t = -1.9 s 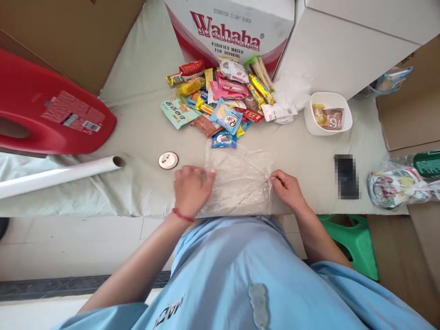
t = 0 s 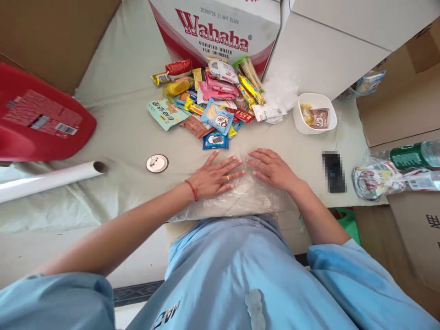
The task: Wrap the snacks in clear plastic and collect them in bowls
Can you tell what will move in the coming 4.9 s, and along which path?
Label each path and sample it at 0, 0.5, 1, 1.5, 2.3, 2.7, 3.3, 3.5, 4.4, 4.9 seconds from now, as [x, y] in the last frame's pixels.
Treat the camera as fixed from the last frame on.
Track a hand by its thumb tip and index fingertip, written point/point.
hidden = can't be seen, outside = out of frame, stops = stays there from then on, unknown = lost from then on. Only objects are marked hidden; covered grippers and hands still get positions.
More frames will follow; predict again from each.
clear plastic wrap sheet: [244, 188] [254, 178] [258, 178] [249, 182] [249, 182] [249, 182] [253, 172] [256, 169] [254, 169] [247, 171]
light blue snack packet: [217, 117] [217, 117] [217, 117] [214, 116] [246, 184] [246, 179] [250, 175] [250, 175] [251, 174] [244, 172]
left hand: [233, 183]/[243, 172] [241, 191]/[245, 175] [237, 176]/[241, 161] [232, 177]/[235, 161] [230, 176]/[233, 159] [225, 176]/[229, 159] [218, 205]/[224, 206] [216, 185]/[218, 188] [246, 181]/[254, 175] [234, 190]/[246, 186]
right hand: [256, 173]/[248, 164] [274, 173]/[274, 160] [271, 178]/[268, 168] [217, 123]/[224, 112] [252, 191]/[244, 175] [247, 186]/[244, 168] [279, 204]/[274, 204] [281, 184]/[275, 185] [247, 150]/[247, 142] [251, 183]/[243, 184]

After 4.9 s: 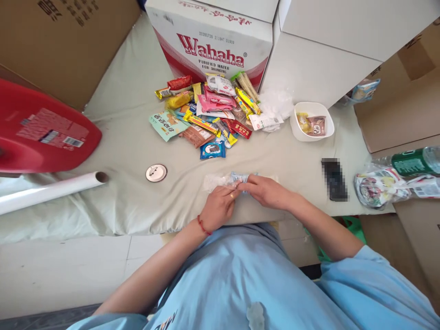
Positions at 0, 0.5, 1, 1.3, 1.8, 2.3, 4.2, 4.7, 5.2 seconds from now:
clear plastic wrap sheet: [241, 181] [242, 183] [252, 179] [249, 180] [228, 180] [245, 172] hidden hidden [306, 109]
light blue snack packet: [241, 180] [241, 183] [244, 180] [246, 181] [228, 180] [246, 173] [305, 108] stops
clear plastic wrap sheet: hidden hidden hidden hidden hidden hidden [285, 102] [288, 88] [273, 156]
left hand: [232, 199]/[244, 194] [224, 183]/[215, 186] [246, 194]/[253, 184] [246, 194]/[250, 186] [238, 206]/[243, 193] [193, 203]/[196, 198] [207, 198]/[216, 198] unknown
right hand: [248, 191]/[241, 192] [244, 193]/[238, 195] [266, 197]/[255, 194] [268, 180]/[269, 178] [231, 176]/[229, 178] [254, 184]/[244, 175] [279, 98]/[281, 97] [294, 84]/[295, 88] [269, 158]/[273, 155]

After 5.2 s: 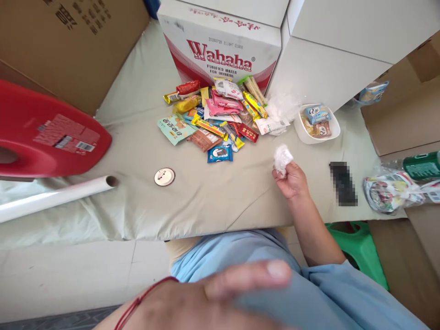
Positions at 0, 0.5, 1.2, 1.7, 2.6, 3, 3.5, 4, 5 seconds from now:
clear plastic wrap sheet: [282, 159] [250, 183] [253, 196] [243, 191] [244, 181] [233, 177] [238, 200] [233, 206] [230, 195]
left hand: [219, 326]/[234, 291] [250, 188]/[241, 190] [249, 188]/[249, 186] [233, 180]/[227, 186] [238, 188]/[239, 189] [220, 179]/[220, 183] [234, 195]/[224, 177] [220, 192]/[223, 191] [211, 175]/[216, 185]
right hand: [278, 162]/[281, 159] [255, 179]/[258, 179] [262, 181]/[260, 182] [275, 170]/[268, 172] [260, 170]/[258, 179] [264, 171]/[266, 178] [238, 182]/[236, 177] [236, 189]/[234, 188] [232, 202]/[234, 193]

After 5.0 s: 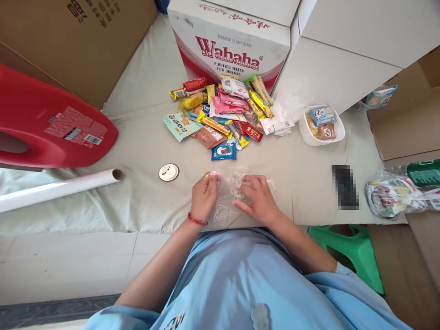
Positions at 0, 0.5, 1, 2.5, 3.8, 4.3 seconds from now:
clear plastic wrap sheet: [234, 192] [238, 188] [240, 194] [253, 191] [248, 193] [254, 190]
left hand: [215, 172]/[220, 181] [214, 177]/[210, 178] [183, 163]/[184, 160] [234, 190]/[232, 172] [235, 198]/[234, 175] [230, 189]/[234, 174]
right hand: [235, 199]/[237, 190] [269, 179]/[273, 182] [267, 174]/[271, 178] [279, 198]/[277, 182] [262, 205]/[249, 198] [267, 160]/[262, 151]

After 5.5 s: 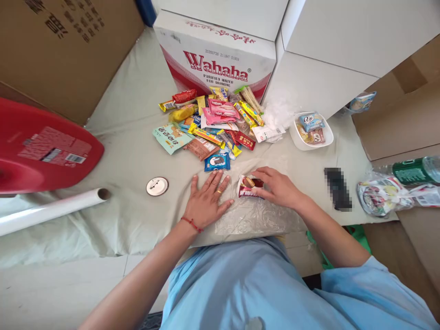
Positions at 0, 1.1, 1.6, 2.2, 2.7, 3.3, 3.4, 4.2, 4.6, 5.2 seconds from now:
clear plastic wrap sheet: [253, 207] [253, 207] [253, 207] [253, 207] [253, 207] [252, 194] [249, 194] [247, 185] [250, 186] [246, 194]
white and brown snack packet: [250, 186] [253, 195] [271, 192] [256, 192] [253, 196] [256, 195] [256, 195] [263, 191] [260, 191] [250, 193]
left hand: [231, 200]/[231, 178] [224, 219]/[228, 215] [230, 211]/[236, 193] [227, 216]/[232, 197] [224, 241]/[233, 221] [212, 212]/[214, 212] [211, 193]/[210, 194] [257, 201]/[265, 190] [257, 202]/[263, 193] [253, 207]/[258, 200]
right hand: [252, 189]/[249, 175] [267, 211]/[264, 195] [272, 187]/[260, 180] [266, 198]/[256, 185] [261, 209]/[256, 191] [287, 206]/[280, 208] [282, 191]/[276, 192] [265, 167]/[259, 161] [237, 160]/[237, 162] [260, 199]/[249, 199]

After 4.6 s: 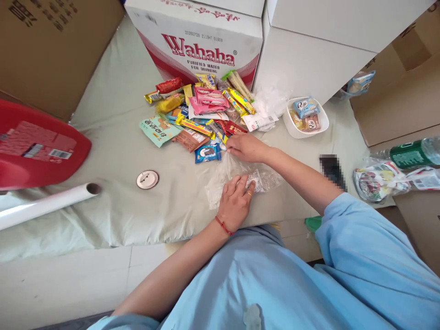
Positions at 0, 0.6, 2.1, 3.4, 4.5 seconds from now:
clear plastic wrap sheet: [241, 176] [236, 185] [242, 186] [234, 181] [313, 122]
white and brown snack packet: [252, 182] [241, 183] [236, 188] [234, 181] [313, 122]
left hand: [248, 192]/[255, 183] [244, 197]/[250, 191] [216, 197]/[209, 196] [242, 200]/[248, 192] [198, 209]/[201, 202]
right hand: [228, 151]/[228, 153] [251, 189]/[240, 190] [255, 198]/[240, 192] [246, 178]/[245, 180] [324, 112]/[319, 118]

